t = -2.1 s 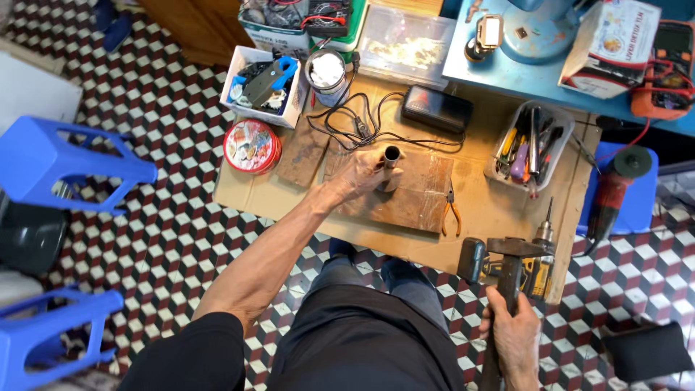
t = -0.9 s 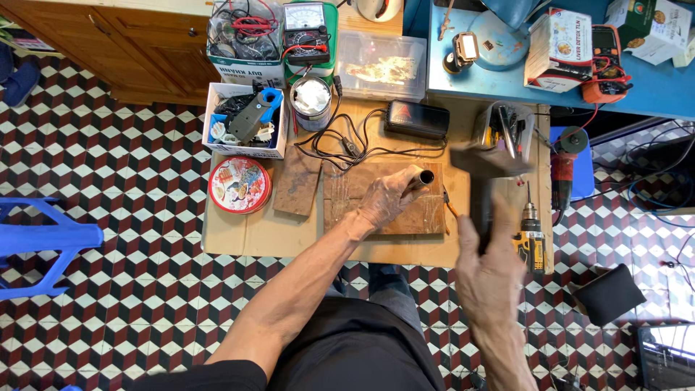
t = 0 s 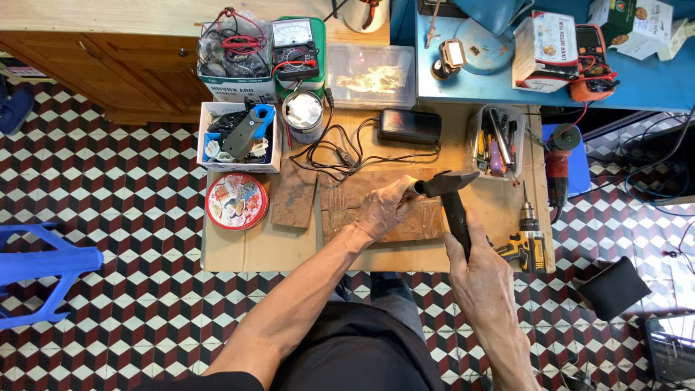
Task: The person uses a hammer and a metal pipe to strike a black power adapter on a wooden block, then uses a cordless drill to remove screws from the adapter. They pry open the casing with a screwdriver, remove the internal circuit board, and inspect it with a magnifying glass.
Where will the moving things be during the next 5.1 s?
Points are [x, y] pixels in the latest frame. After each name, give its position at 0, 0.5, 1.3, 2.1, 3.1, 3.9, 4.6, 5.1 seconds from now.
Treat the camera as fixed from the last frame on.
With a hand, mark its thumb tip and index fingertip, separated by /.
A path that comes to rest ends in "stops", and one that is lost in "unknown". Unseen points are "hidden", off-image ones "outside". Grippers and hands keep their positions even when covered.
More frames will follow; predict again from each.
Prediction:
hammer with dark wooden handle: [454, 212] [448, 218] [456, 208] [459, 213] [498, 263] [446, 217] [424, 176] [440, 213]
metal pipe with rusty round pulley base: [409, 193] [409, 198] [405, 202] [409, 201] [395, 212] [333, 212] [371, 204] [360, 208]
left hand: [419, 197]/[414, 185] [416, 200]/[417, 186] [414, 203]/[415, 190] [417, 204]/[414, 192] [402, 218]/[400, 208] [340, 200]/[336, 196] [379, 194]/[379, 186] [400, 203]/[392, 196]
right hand: [450, 236]/[469, 208] [449, 249]/[462, 218] [451, 228]/[466, 198] [449, 241]/[469, 209] [490, 283]/[504, 263] [419, 209]/[415, 202] [451, 187]/[436, 172] [444, 230]/[446, 211]

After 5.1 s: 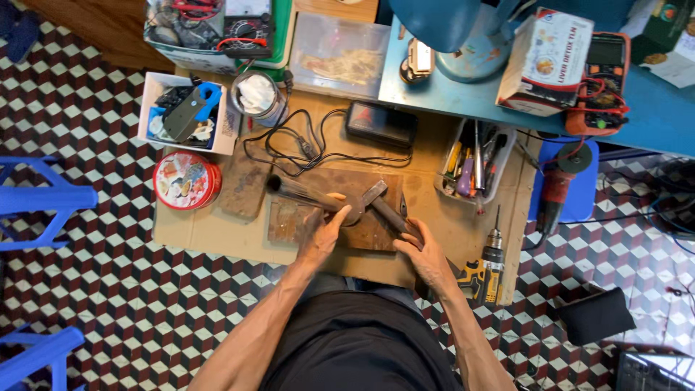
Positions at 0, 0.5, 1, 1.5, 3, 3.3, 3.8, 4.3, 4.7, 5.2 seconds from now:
hammer with dark wooden handle: [397, 223] [405, 225] [417, 230] stops
metal pipe with rusty round pulley base: [318, 200] [328, 216] [337, 219] [516, 268] [490, 229] stops
left hand: [349, 207]/[343, 198] [339, 217]/[340, 195] [350, 219]/[344, 201] [469, 301]/[489, 254] [343, 192]/[385, 195] [295, 200]/[323, 209] [247, 201]/[250, 206] [254, 214]/[249, 199] [257, 207]/[264, 203] [221, 161]/[279, 176]
right hand: [397, 242]/[409, 219] [424, 259]/[430, 247] [368, 239]/[376, 212] [483, 258]/[490, 244] [339, 245]/[348, 211] [386, 252]/[396, 238] [354, 262]/[372, 255] [355, 273]/[374, 270] [356, 280]/[374, 275] [358, 256]/[357, 260]

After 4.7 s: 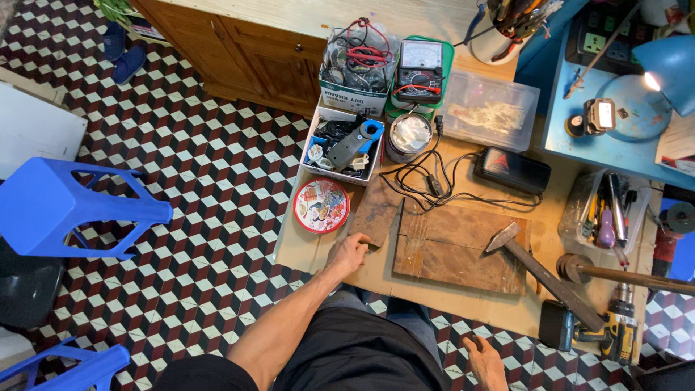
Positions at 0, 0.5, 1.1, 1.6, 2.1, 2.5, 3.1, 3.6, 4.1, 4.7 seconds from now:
hammer with dark wooden handle: [543, 275] [543, 275] [543, 275] [543, 275] [543, 275] [543, 275] [554, 298] [550, 281] [555, 279] [551, 282]
black power adapter with cord: [513, 172] [513, 172] [513, 172] [513, 172] [515, 195] [493, 218] [441, 209] [459, 231] [486, 268] [488, 254]
left hand: [368, 244]/[370, 241] [361, 199]/[411, 218] [412, 228]/[408, 217] [483, 212]/[494, 184] [491, 210]/[511, 176] [466, 238]/[477, 197] [435, 236]/[418, 193] [445, 259]/[440, 209] [461, 282]/[483, 248] [474, 268]/[493, 235]
right hand: [459, 329]/[472, 326] [473, 305]/[461, 308] [473, 311]/[464, 313] [494, 309]/[489, 307] [526, 311]/[527, 308] [513, 334]/[515, 327] [518, 301]/[538, 282] [525, 287]/[541, 290] [532, 279]/[560, 272] [496, 330]/[510, 325]

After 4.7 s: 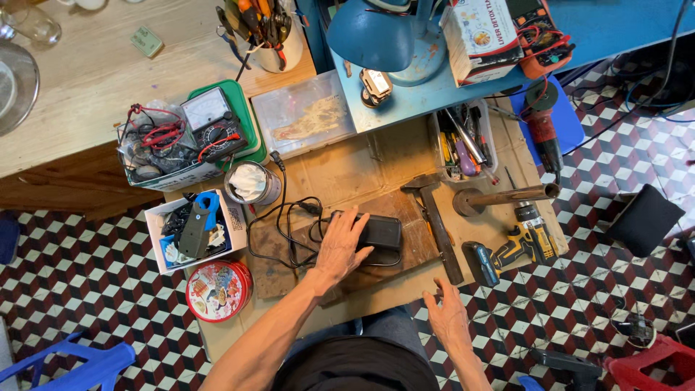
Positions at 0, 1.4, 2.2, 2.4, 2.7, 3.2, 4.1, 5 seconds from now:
black power adapter with cord: [369, 232] [353, 223] [353, 223] [353, 223] [353, 223] [347, 223] [360, 239] [365, 231]
yellow and black cordless drill: [527, 239] [527, 239] [527, 239] [527, 239] [527, 239] [525, 235] [567, 340] [442, 269]
left hand: [372, 248]/[368, 212] [386, 210]/[371, 191] [393, 221]/[385, 211] [394, 227]/[387, 218] [392, 234]/[385, 225] [329, 252]/[322, 216] [344, 208]/[344, 230] [306, 249]/[296, 232]
right hand: [422, 288]/[436, 273] [498, 219]/[486, 225] [513, 219]/[508, 205] [531, 226]/[526, 214] [502, 237]/[496, 247] [486, 228]/[490, 236] [516, 345]/[521, 339] [440, 297]/[444, 286]

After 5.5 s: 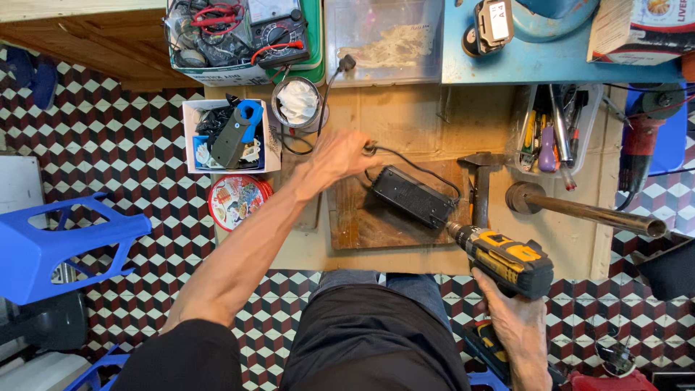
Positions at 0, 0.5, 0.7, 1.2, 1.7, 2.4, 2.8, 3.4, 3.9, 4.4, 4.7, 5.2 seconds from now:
black power adapter with cord: [413, 198] [420, 200] [414, 204] [412, 211] stops
yellow and black cordless drill: [505, 261] [504, 272] [512, 278] [503, 258] [485, 242] [479, 237] [482, 233] [505, 246] [533, 269] [507, 276] [530, 307] [510, 308]
left hand: [373, 161]/[357, 157] [391, 197]/[431, 168] [399, 229]/[404, 184] [400, 236]/[403, 190] [402, 236]/[405, 191] [403, 235]/[407, 190] [402, 235]/[406, 190] [402, 237]/[405, 192] [442, 222]/[439, 211] [486, 175]/[491, 191] [530, 201]/[532, 222] [511, 219]/[494, 230]
right hand: [476, 275]/[485, 269] [475, 286]/[482, 280] [481, 287]/[486, 284] [477, 271]/[491, 273] [468, 259]/[489, 261] [463, 259]/[479, 254] [465, 257]/[480, 256] [478, 266]/[489, 262] [496, 279]/[500, 272] [480, 292]/[470, 269] [488, 303]/[487, 282] [472, 296]/[508, 276]

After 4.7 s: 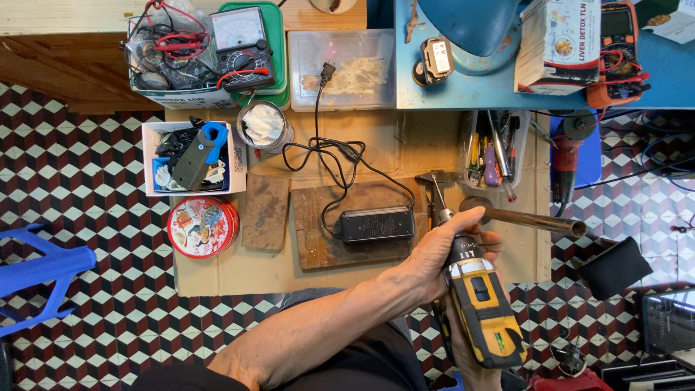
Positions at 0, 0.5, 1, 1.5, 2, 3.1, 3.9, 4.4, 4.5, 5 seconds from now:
yellow and black cordless drill: [482, 306] [464, 309] [484, 299] [459, 273] [438, 275] [542, 239] [533, 232] stops
short shiny chrome tube: [498, 147] [498, 147] [498, 147] [498, 147] [498, 147] [498, 147] [489, 153] [521, 169] [520, 177] hidden
left hand: [474, 212]/[478, 230] [461, 229]/[448, 240] [384, 243]/[379, 239] [354, 251]/[342, 209] [353, 251]/[342, 209] [326, 254]/[334, 210] [325, 252]/[332, 209] [327, 253]/[333, 210] stops
right hand: [448, 309]/[445, 289] [432, 303]/[463, 282] [454, 305]/[457, 297] [436, 289]/[437, 282] [416, 296]/[415, 288] [517, 232]/[506, 221] [468, 139]/[478, 134] [512, 171]/[517, 168] [510, 178]/[514, 179] [488, 154]/[484, 160]

